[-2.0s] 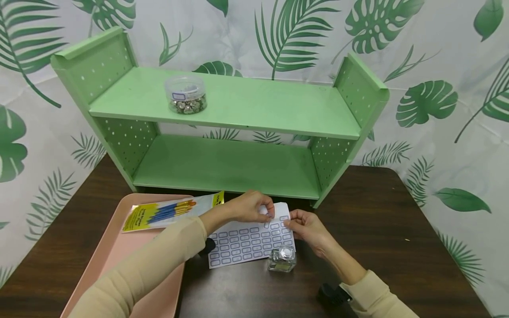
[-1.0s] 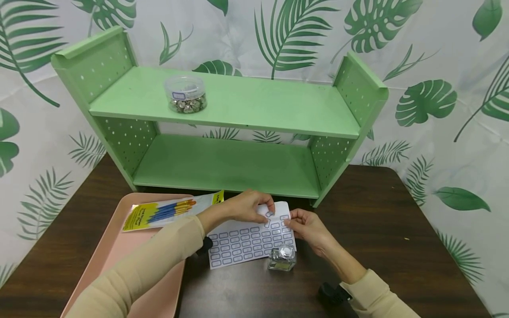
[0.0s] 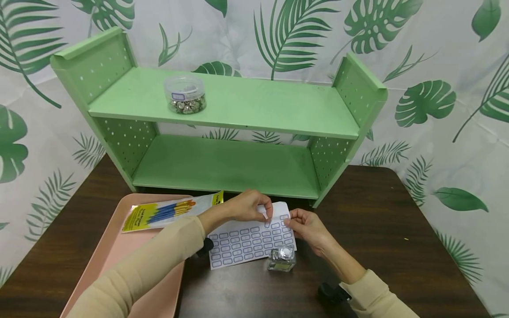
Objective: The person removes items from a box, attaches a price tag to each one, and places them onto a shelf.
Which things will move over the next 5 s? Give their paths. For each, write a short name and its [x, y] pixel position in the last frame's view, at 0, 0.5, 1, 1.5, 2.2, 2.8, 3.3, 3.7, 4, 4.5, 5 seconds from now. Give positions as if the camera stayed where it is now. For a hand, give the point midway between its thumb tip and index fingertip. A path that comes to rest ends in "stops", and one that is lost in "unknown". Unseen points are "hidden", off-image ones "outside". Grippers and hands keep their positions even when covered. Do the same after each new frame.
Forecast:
small blue-bordered price label: [267, 223] [268, 222] [269, 214] [270, 213] [270, 213] [270, 212] [269, 221] [270, 221] [270, 220] [270, 213] [270, 211]
left hand: [270, 220] [273, 218] [274, 218] [274, 216] [274, 214] [272, 210] [274, 219] [275, 218] [276, 214] [278, 220] [279, 220]

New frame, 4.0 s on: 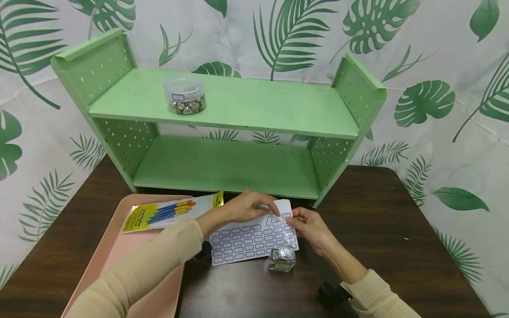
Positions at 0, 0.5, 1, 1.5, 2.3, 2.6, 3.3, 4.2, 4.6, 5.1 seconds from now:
small blue-bordered price label: [270, 220] [270, 213] stops

